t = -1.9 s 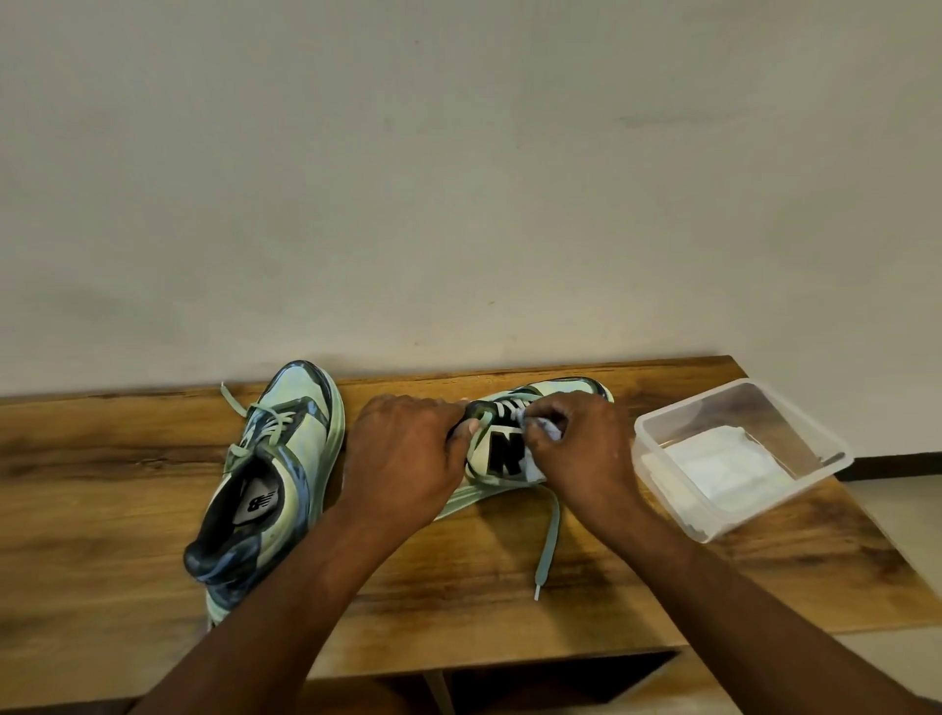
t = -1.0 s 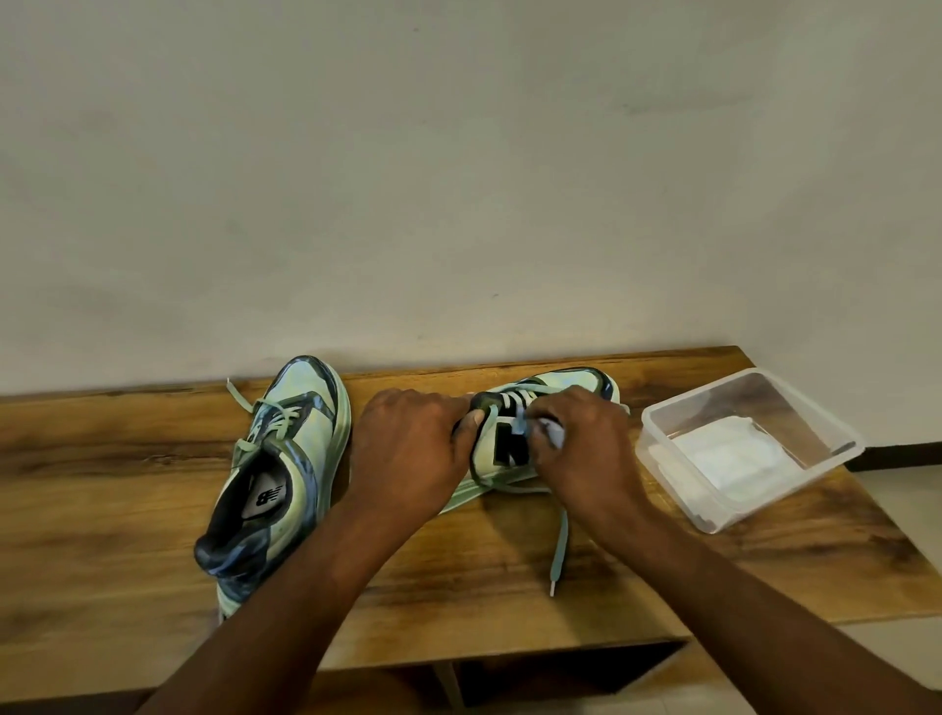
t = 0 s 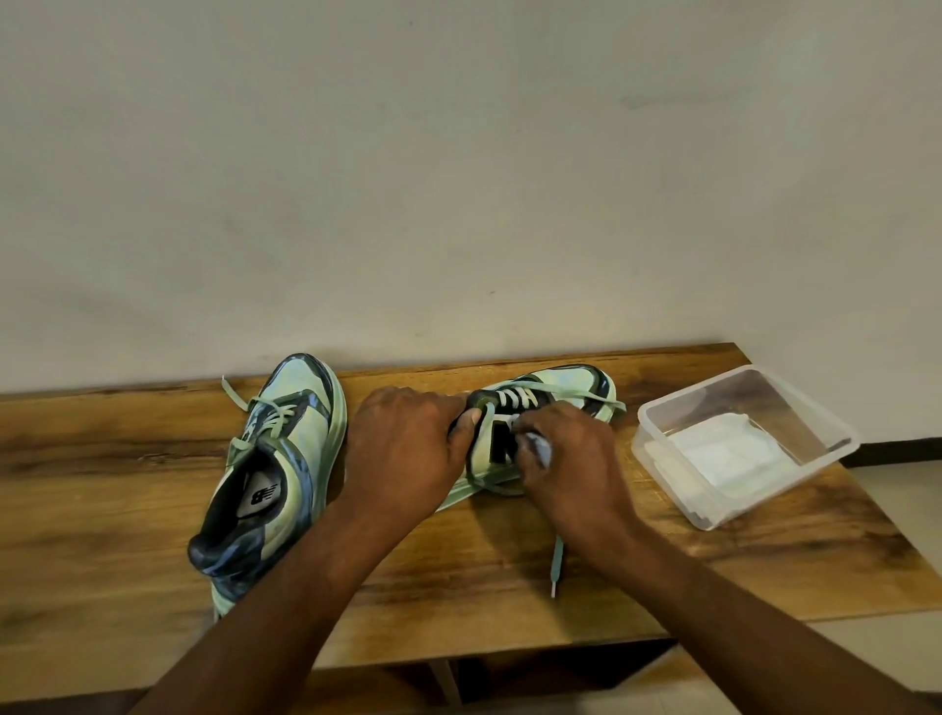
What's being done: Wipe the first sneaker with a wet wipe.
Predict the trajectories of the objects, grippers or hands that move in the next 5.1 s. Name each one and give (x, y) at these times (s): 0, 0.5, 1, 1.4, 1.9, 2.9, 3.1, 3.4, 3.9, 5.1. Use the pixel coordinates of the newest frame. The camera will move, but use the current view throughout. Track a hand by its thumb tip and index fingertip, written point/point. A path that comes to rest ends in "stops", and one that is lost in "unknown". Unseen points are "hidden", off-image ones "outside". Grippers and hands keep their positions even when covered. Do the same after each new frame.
mint green and olive sneaker: (484, 433) (485, 432) (482, 430) (481, 428) (479, 427) (470, 437) (467, 438) stops
crumpled white wet wipe: (537, 447) (518, 474) (511, 476) (512, 440) (509, 438) (536, 427) (502, 475) (523, 456) (561, 431) (543, 440)
left hand: (479, 403)/(467, 419) (477, 402)/(464, 417) (474, 401)/(460, 419) (475, 403)/(464, 419) (477, 405)/(463, 418) (464, 412)/(448, 424) (458, 416)/(436, 432) (449, 418)/(429, 440) (497, 488)/(486, 394) (481, 496)/(474, 407)
right hand: (521, 443)/(511, 422) (505, 471)/(494, 454) (495, 475)/(481, 456) (497, 437)/(488, 426) (490, 436)/(480, 425) (520, 428)/(515, 418) (481, 477)/(473, 457) (499, 455)/(492, 435) (540, 429)/(537, 405) (525, 439)/(516, 421)

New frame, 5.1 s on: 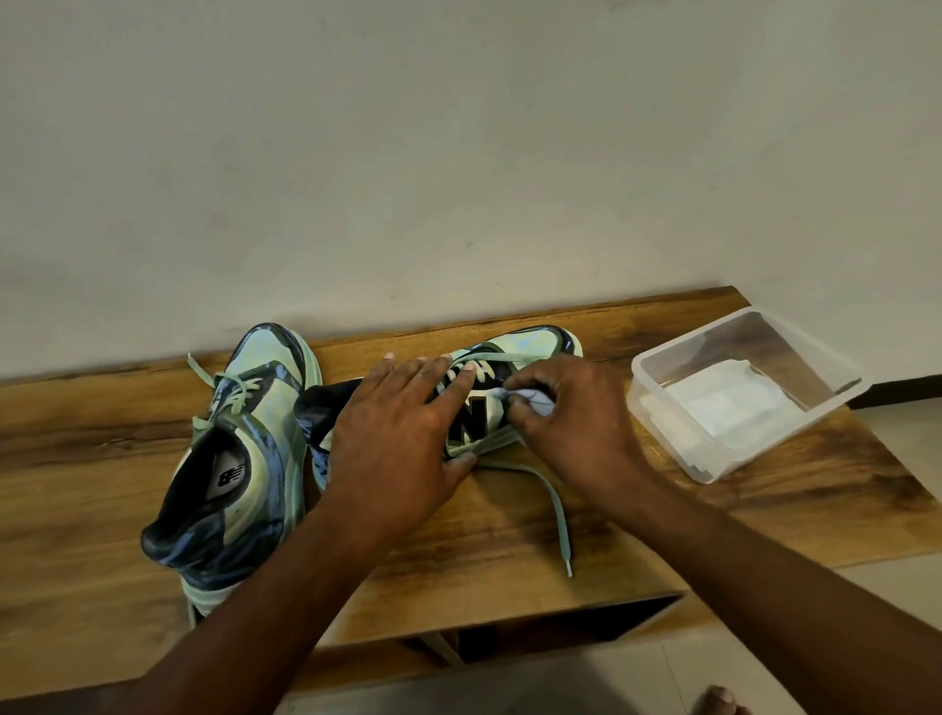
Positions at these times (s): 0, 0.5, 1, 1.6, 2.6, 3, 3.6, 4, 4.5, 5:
crumpled white wet wipe: (533, 400) (542, 385) (519, 413) (529, 384) (529, 397) (541, 379) (515, 406) (523, 442) (555, 408) (534, 428)
right hand: (514, 400)/(503, 381) (523, 383)/(512, 366) (496, 413)/(484, 393) (507, 382)/(497, 371) (504, 401)/(496, 387) (523, 384)/(509, 378) (488, 411)/(470, 399) (502, 445)/(491, 421) (533, 411)/(531, 386) (513, 429)/(506, 406)

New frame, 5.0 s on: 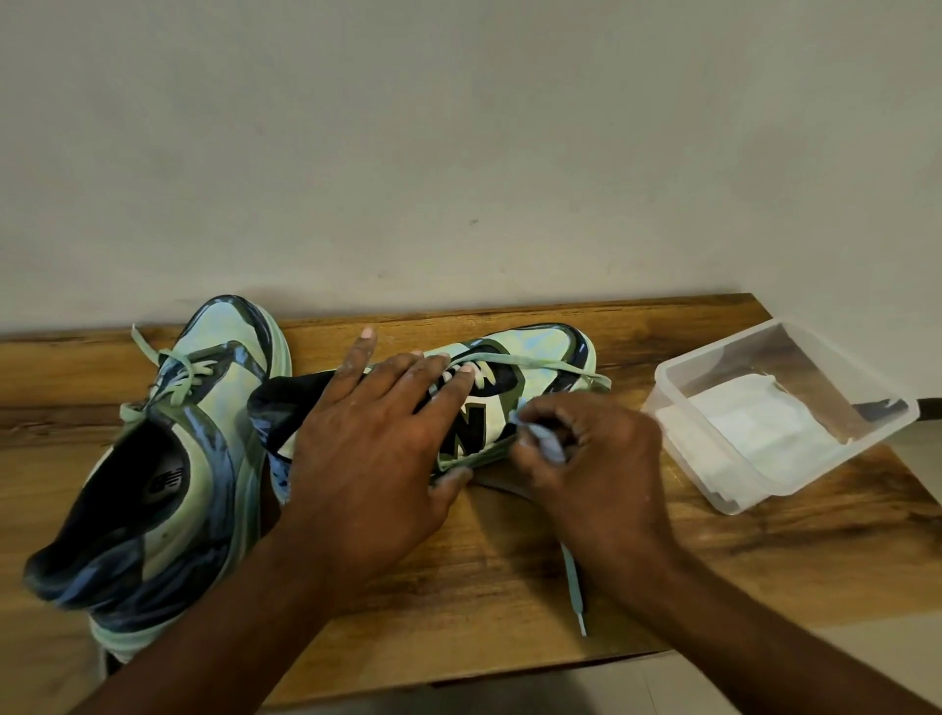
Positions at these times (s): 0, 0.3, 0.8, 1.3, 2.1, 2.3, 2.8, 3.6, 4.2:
crumpled white wet wipe: (542, 439) (572, 404) (546, 425) (580, 386) (564, 386) (575, 375) (543, 390) hidden hidden
left hand: (465, 474)/(455, 369) (465, 472)/(455, 369) (468, 472)/(455, 371) (468, 472)/(455, 371) (467, 477)/(456, 375) (466, 477)/(457, 374) (465, 484)/(463, 385) stops
right hand: (516, 439)/(511, 411) (550, 400)/(546, 370) (522, 414)/(510, 399) (557, 368)/(546, 359) (536, 370)/(526, 370) (544, 360)/(539, 359) (512, 384)/(506, 386) (528, 369)/(522, 366) (523, 370)/(510, 369)

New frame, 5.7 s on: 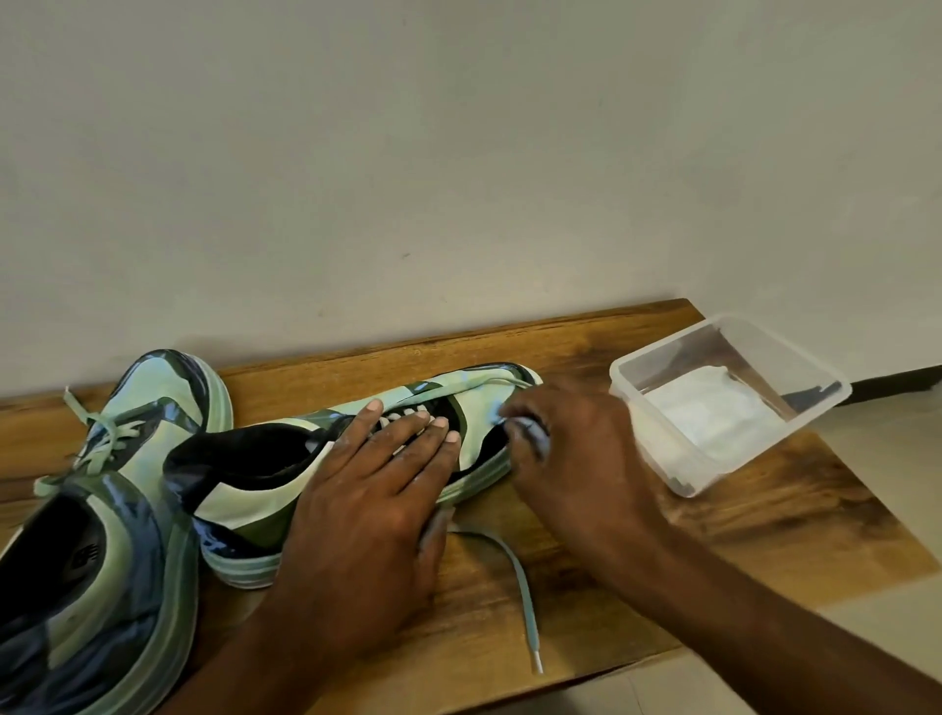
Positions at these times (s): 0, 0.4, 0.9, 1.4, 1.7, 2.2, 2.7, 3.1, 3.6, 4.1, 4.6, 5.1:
crumpled white wet wipe: (527, 431) (523, 410) (466, 434) (467, 419) (470, 430) (526, 385) (537, 392) (527, 375) (478, 389) (453, 402) (463, 374) (474, 359)
left hand: (446, 511)/(453, 438) (443, 516)/(453, 437) (435, 525)/(451, 439) (435, 525)/(451, 437) (433, 537)/(450, 443) (454, 521)/(451, 435) (448, 522)/(462, 438) (440, 509)/(464, 451) (437, 501)/(461, 454) (438, 504)/(461, 461) (439, 505)/(464, 455) (438, 512)/(464, 453)
right hand: (507, 429)/(492, 407) (506, 407)/(489, 389) (476, 454)/(459, 437) (466, 430)/(460, 427) (458, 433)/(445, 432) (510, 385)/(503, 385) (511, 388)/(510, 390) (514, 367)/(507, 368) (464, 389)/(455, 394) (441, 404)/(434, 413) (469, 386)/(461, 385) (482, 368)/(471, 372)

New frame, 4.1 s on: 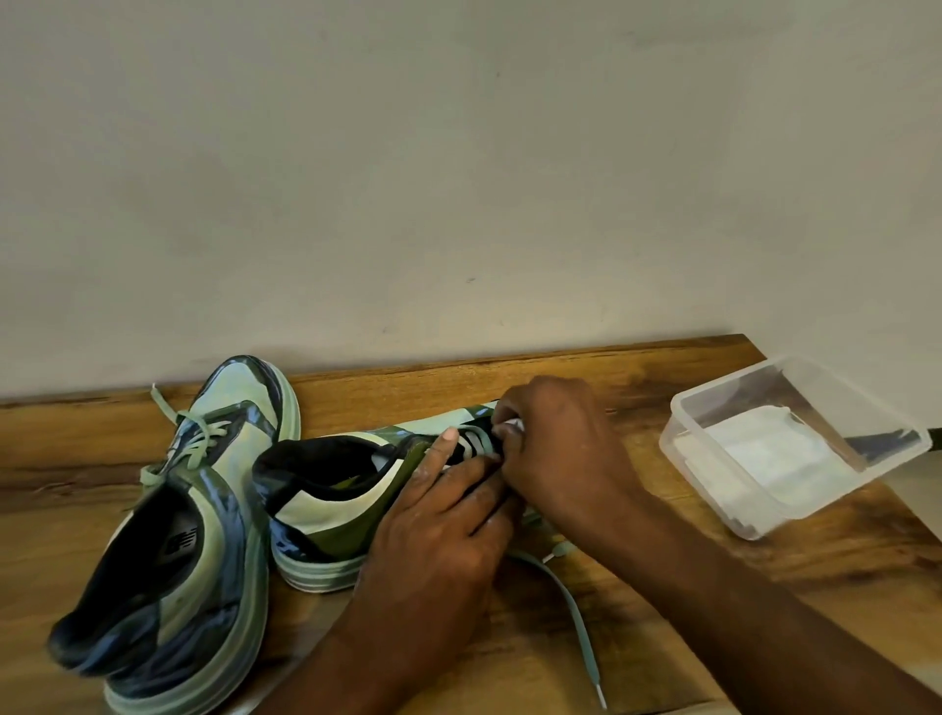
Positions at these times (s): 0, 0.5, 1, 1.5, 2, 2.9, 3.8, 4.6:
mint green and olive sneaker: (439, 479) (436, 482) (435, 482) (433, 482) (434, 481) (433, 471) (477, 441) (449, 458)
crumpled white wet wipe: (514, 426) (524, 399) (534, 384) (494, 397) (492, 422) (609, 435) (599, 500) (556, 565)
left hand: (497, 526)/(519, 485) (496, 527)/(524, 479) (495, 534)/(524, 477) (500, 532)/(526, 485) (496, 538)/(527, 490) (515, 530)/(527, 485) (420, 480)/(463, 467) (512, 625)/(501, 502)
right hand: (503, 427)/(494, 435) (530, 411)/(521, 409) (541, 394)/(530, 397) (497, 411)/(481, 405) (484, 427)/(475, 430) (591, 441)/(579, 421) (566, 480)/(568, 475) (536, 573)/(531, 547)

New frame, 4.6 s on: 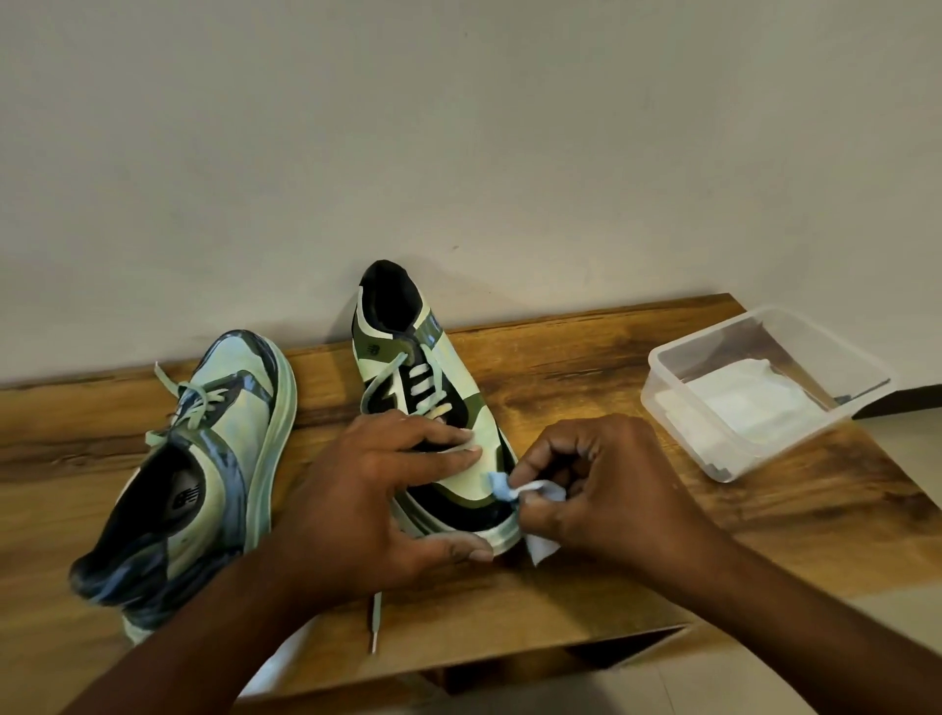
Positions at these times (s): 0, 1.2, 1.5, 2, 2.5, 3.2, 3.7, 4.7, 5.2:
mint green and olive sneaker: (431, 410) (428, 412) (432, 413) (409, 415) (381, 414) (384, 414) (391, 413) (393, 411) (406, 407)
crumpled white wet wipe: (533, 503) (515, 504) (522, 490) (472, 517) (390, 521) (438, 474) (413, 507) (428, 452) (452, 440)
left hand: (492, 556)/(483, 451) (484, 560)/(481, 455) (489, 595)/(471, 471) (438, 590)/(416, 474) (405, 584)/(368, 465) (391, 568)/(364, 470) (398, 578)/(372, 467) (395, 568)/(369, 478) (414, 517)/(373, 421)
right hand: (515, 512)/(509, 487) (493, 521)/(487, 507) (501, 501)/(497, 482) (480, 496)/(475, 489) (397, 536)/(372, 516) (431, 464)/(413, 446) (401, 509)/(384, 493) (412, 444)/(403, 437) (444, 429)/(435, 411)

